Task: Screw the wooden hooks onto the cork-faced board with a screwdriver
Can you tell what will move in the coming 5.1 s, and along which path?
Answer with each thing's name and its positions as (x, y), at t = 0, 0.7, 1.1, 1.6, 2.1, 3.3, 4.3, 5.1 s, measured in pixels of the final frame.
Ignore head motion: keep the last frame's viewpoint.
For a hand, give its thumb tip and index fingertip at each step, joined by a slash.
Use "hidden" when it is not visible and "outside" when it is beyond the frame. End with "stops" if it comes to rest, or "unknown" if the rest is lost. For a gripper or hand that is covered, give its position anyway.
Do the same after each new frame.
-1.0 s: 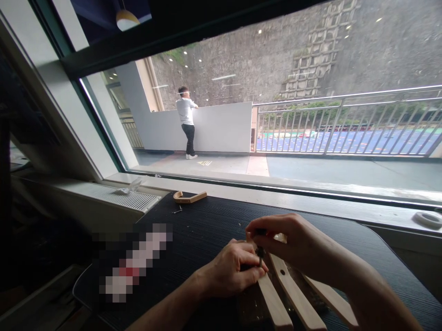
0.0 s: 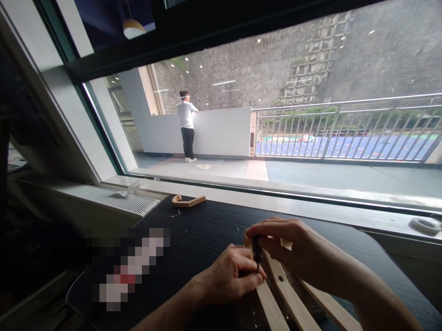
right hand: (261, 238)/(244, 233) (263, 240)/(246, 237) (259, 241)/(244, 231) (258, 239)/(249, 241) (261, 242)/(246, 240) (259, 241)/(244, 234) (256, 236)/(251, 238) (253, 242)/(248, 242)

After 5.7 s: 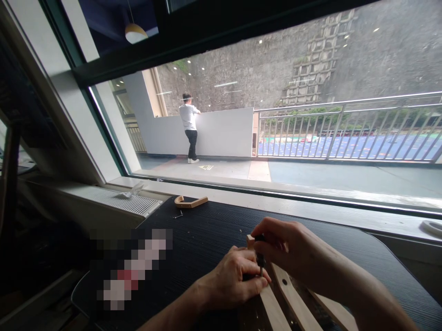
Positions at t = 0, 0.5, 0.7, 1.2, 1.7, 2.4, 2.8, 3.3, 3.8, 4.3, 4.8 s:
right hand: (258, 245)/(254, 246) (258, 245)/(248, 247) (255, 245)/(250, 247) (254, 242)/(249, 245) (256, 244)/(253, 255) (259, 244)/(249, 242) (255, 245)/(246, 231) (254, 243)/(252, 248) (256, 245)/(253, 254) (260, 248)/(245, 238) (256, 239)/(251, 243)

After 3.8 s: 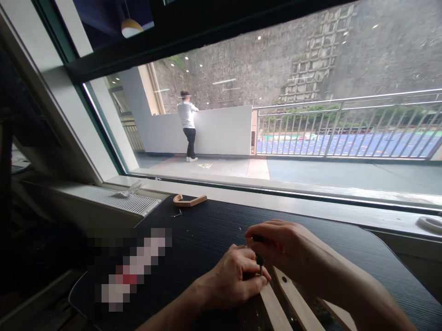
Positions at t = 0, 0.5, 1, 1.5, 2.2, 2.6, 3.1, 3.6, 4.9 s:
right hand: (255, 243)/(253, 252) (260, 247)/(244, 236) (256, 238)/(251, 241) (256, 242)/(256, 249) (257, 241)/(252, 239) (257, 244)/(243, 239) (254, 246)/(252, 244) (255, 243)/(256, 247) (259, 241)/(253, 243)

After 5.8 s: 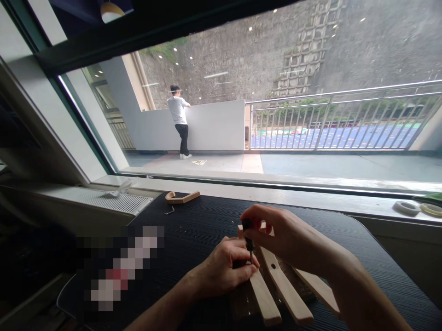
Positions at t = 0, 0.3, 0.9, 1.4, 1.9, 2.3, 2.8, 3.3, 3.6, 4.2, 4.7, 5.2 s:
left hand: (254, 268)/(259, 272) (256, 268)/(259, 274) (256, 268)/(260, 274) (256, 269)/(259, 274) (256, 268)/(255, 278) (258, 268)/(259, 274) (258, 267)/(259, 273) (256, 267)/(250, 279) (257, 267)/(258, 275) (257, 268)/(260, 274) (257, 268)/(259, 277) (257, 268)/(260, 273)
right hand: (249, 231)/(243, 225) (244, 237)/(236, 223) (244, 240)/(243, 233) (246, 234)/(244, 238) (247, 242)/(239, 247) (243, 234)/(243, 236) (247, 236)/(243, 235) (242, 234)/(235, 240) (238, 234)/(242, 240) (242, 235)/(239, 239) (249, 236)/(238, 235) (246, 235)/(244, 232)

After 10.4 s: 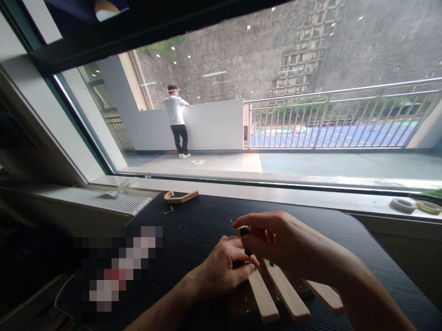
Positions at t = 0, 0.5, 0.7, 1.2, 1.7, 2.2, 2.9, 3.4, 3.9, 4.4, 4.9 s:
right hand: (246, 238)/(234, 232) (243, 232)/(245, 232) (242, 231)/(238, 227) (240, 235)/(241, 239) (246, 236)/(243, 241) (243, 237)/(242, 232) (243, 234)/(241, 230) (246, 231)/(239, 231) (242, 239)/(230, 222) (244, 232)/(246, 232) (243, 232)/(238, 235)

